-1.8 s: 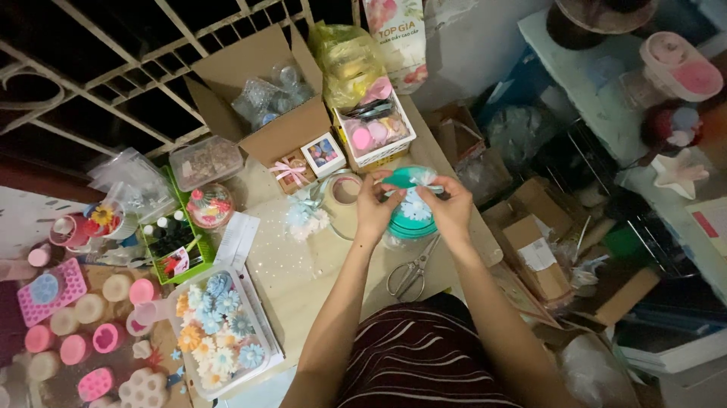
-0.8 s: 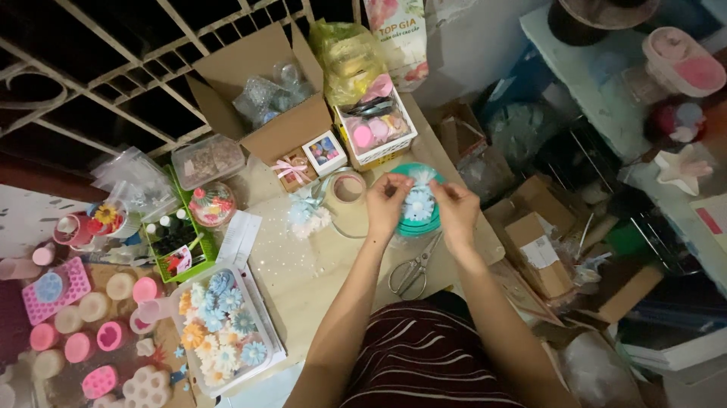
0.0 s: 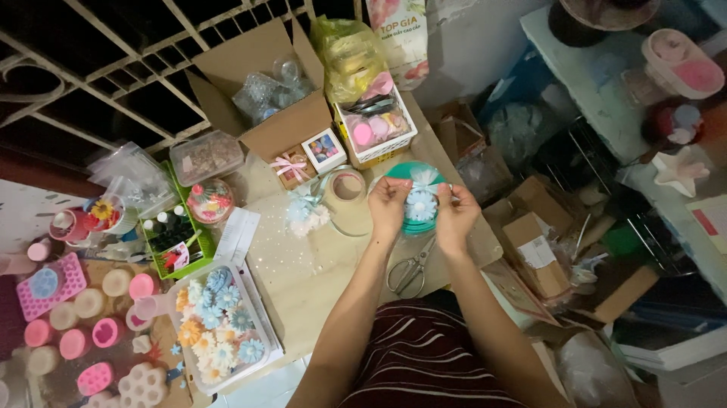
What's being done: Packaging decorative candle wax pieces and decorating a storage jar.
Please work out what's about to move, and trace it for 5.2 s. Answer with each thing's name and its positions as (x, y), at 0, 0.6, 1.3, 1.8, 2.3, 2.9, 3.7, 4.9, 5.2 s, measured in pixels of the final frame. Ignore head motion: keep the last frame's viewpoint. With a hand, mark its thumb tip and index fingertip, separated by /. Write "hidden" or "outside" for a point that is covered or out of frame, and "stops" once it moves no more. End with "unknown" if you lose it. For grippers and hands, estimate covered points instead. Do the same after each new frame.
wrapped blue wax flower with ribbon: (421, 202) (359, 246) (347, 226) stops
translucent dotted wrapping sheet: (284, 243) (284, 243) (276, 244) (298, 246) (310, 273) (302, 250) (270, 299) outside outside
left hand: (409, 182)/(406, 185) (319, 251)/(321, 251) (270, 312)/(276, 313) (268, 283)/(273, 282) (303, 276)/(313, 261) (291, 280)/(259, 256) (280, 273)/(287, 260) outside outside
right hand: (442, 184)/(439, 189) (355, 266)/(358, 260) (301, 248)/(312, 236) (329, 242)/(327, 241) (357, 257)/(357, 255) (338, 243)/(332, 237) (319, 270)/(315, 261) (230, 339)/(236, 313) (230, 339)/(235, 315)

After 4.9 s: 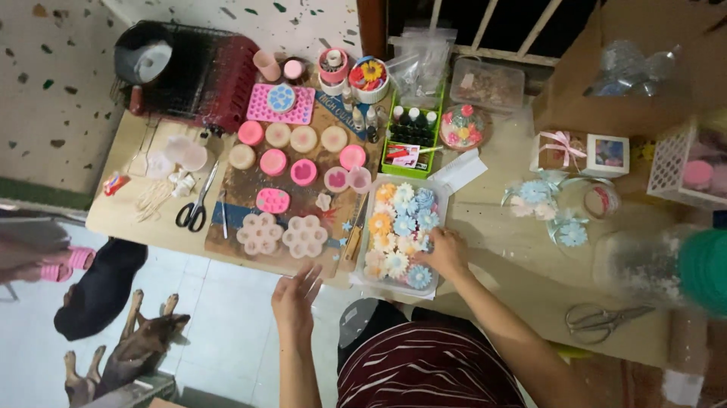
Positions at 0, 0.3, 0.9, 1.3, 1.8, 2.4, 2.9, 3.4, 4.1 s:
translucent dotted wrapping sheet: (318, 289) (321, 263) (331, 249) (368, 229) (544, 306) (565, 326) (593, 328) (610, 331) (617, 298)
white wax flower: hidden hidden (394, 273) (460, 262) (607, 287) (639, 310) (667, 323) (640, 308) (634, 295)
left hand: (295, 277)/(295, 286) (310, 247)/(305, 255) (330, 239)/(329, 226) (375, 222)/(381, 198) (549, 257)/(585, 264) (575, 260)/(605, 271) (599, 259)/(633, 277) (609, 301)/(637, 271) (602, 299)/(617, 255)
right hand: (415, 257)/(432, 240) (411, 256)/(426, 240) (396, 285)/(392, 261) (464, 271)/(473, 255) (607, 300)/(629, 275) (595, 319)/(708, 295) (615, 328)/outside (604, 326)/outside (640, 320)/(667, 308)

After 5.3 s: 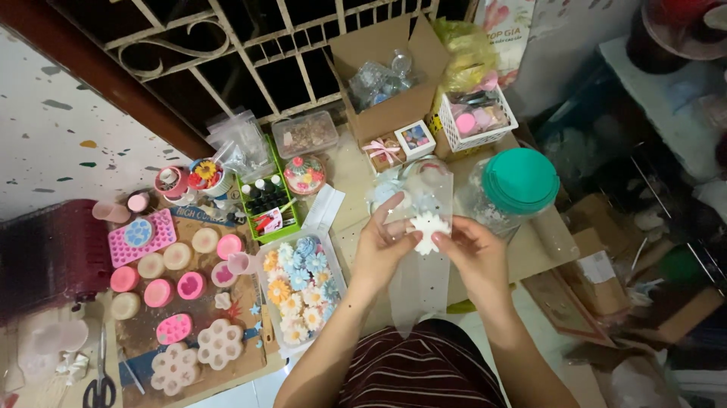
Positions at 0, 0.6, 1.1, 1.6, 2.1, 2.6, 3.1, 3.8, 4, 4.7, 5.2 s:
translucent dotted wrapping sheet: (421, 244) (432, 227) (443, 213) (445, 209) (435, 227) (427, 221) (415, 208) (438, 242) (432, 229) (416, 190) (392, 181)
white wax flower: (428, 231) (433, 219) (441, 214) (439, 209) (437, 211) (427, 202) (411, 191) (445, 231) (435, 217) (392, 177) (369, 165)
left hand: (417, 237)/(404, 196) (408, 233)/(406, 226) (436, 237)/(432, 219) (439, 248)/(439, 216) (414, 201)/(421, 196) (425, 207)/(422, 204) (411, 192)/(407, 192) (444, 235)/(438, 235) (434, 217)/(417, 224) (382, 184)/(385, 194) (360, 173)/(362, 177)
right hand: (437, 237)/(440, 220) (437, 226)/(443, 213) (444, 226)/(455, 215) (446, 222)/(451, 210) (446, 214)/(451, 202) (475, 218)/(447, 228) (473, 266)/(428, 286) (515, 180)/(452, 190) (553, 184)/(505, 166) (400, 271)/(420, 221) (503, 250)/(531, 204)

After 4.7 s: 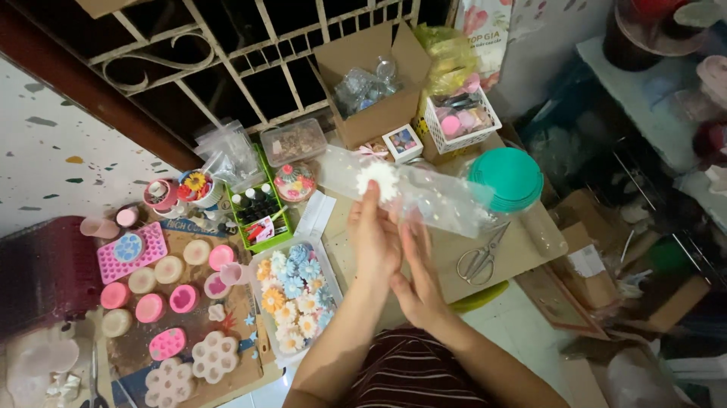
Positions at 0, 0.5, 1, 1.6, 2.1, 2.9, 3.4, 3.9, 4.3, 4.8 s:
translucent dotted wrapping sheet: (403, 193) (379, 184) (438, 256) (450, 243) (462, 228) (440, 242) (451, 242) (442, 275) stops
white wax flower: (378, 181) (356, 170) (451, 226) (452, 235) (444, 242) (439, 230) (434, 231) (444, 252) (449, 242) (448, 242)
left hand: (369, 188)/(373, 198) (347, 178)/(349, 183) (446, 222)/(445, 222) (444, 234)/(445, 235) (441, 256)/(450, 241) (429, 221)/(433, 214) (414, 234)/(430, 214) (415, 234)/(442, 237) (413, 240)/(436, 244) (415, 237)/(438, 242)
right hand: (390, 274)/(408, 223) (489, 248)/(514, 202) (470, 262)/(434, 254) (440, 288)/(430, 276) (452, 242)/(512, 188) (435, 268)/(456, 227) (478, 260)/(500, 226) (436, 272)/(458, 239) (441, 262)/(470, 231) (437, 262)/(469, 229)

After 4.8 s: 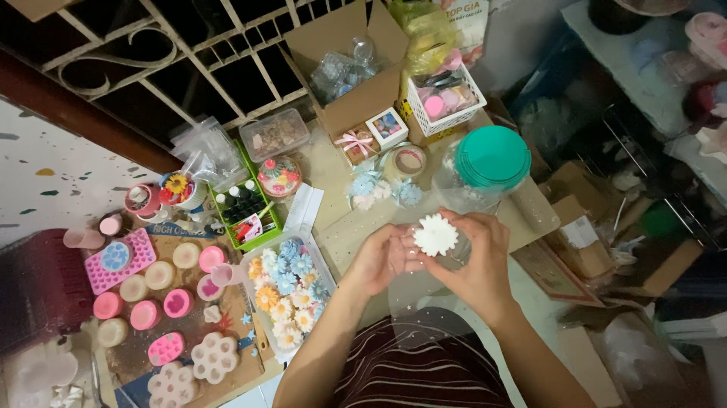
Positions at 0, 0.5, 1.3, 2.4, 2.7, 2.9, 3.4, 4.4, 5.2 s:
translucent dotted wrapping sheet: (434, 266) (434, 260) (424, 246) (438, 222) (442, 210) (442, 209) (448, 197) (433, 213) (424, 206)
white wax flower: (435, 235) (430, 232) (432, 228) (440, 211) (442, 209) (439, 207) (443, 199) (434, 197) (425, 191)
left hand: (402, 229)/(426, 232) (409, 235)/(420, 226) (419, 234)/(428, 232) (414, 224)/(413, 219) (432, 232)/(432, 222) (436, 231)/(435, 216) (438, 237)/(442, 210) (432, 203)/(436, 192) (424, 203)/(427, 188)
right hand: (426, 255)/(455, 221) (474, 238)/(498, 209) (424, 253)/(433, 231) (442, 217)/(446, 211) (441, 217)/(445, 211) (443, 217)/(445, 211) (448, 207)/(450, 203) (446, 201)/(444, 187) (517, 170)/(484, 164)

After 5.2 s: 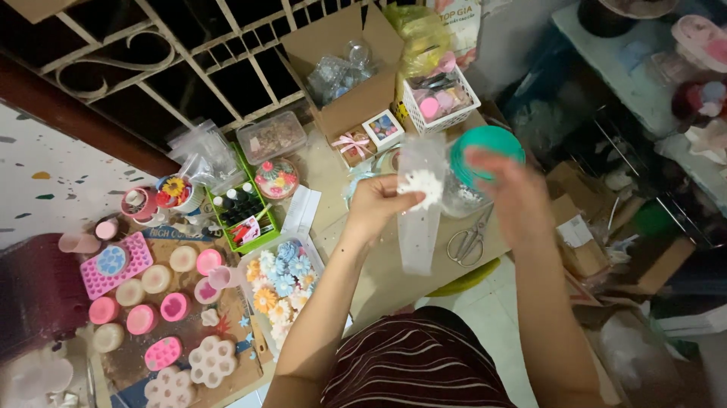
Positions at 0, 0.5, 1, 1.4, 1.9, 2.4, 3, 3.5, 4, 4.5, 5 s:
translucent dotted wrapping sheet: (420, 204) (415, 200) (409, 203) (424, 239) (438, 213) (449, 219) (448, 233) (441, 211) (433, 199) (411, 234) (377, 266)
white wax flower: (421, 189) (417, 181) (408, 176) (435, 209) (437, 209) (431, 232) (438, 246) (415, 225) (408, 205) (407, 249) (378, 283)
left hand: (421, 201)/(424, 187) (415, 190)/(417, 179) (402, 181)/(405, 171) (424, 211)/(430, 206) (430, 225)/(435, 218) (431, 242)/(438, 230) (418, 252)/(429, 230) (416, 236)/(409, 212) (416, 230)/(425, 208) (401, 243)/(403, 244) (376, 268)/(376, 265)
right hand: (510, 167)/(479, 162) (432, 222)/(406, 236) (454, 261)/(449, 244) (448, 248)/(418, 241) (428, 265)/(428, 259) (442, 220)/(498, 162) (444, 225)/(500, 170) (465, 233)/(482, 213) (447, 205)/(442, 201) (421, 227)/(413, 226) (382, 262)/(380, 262)

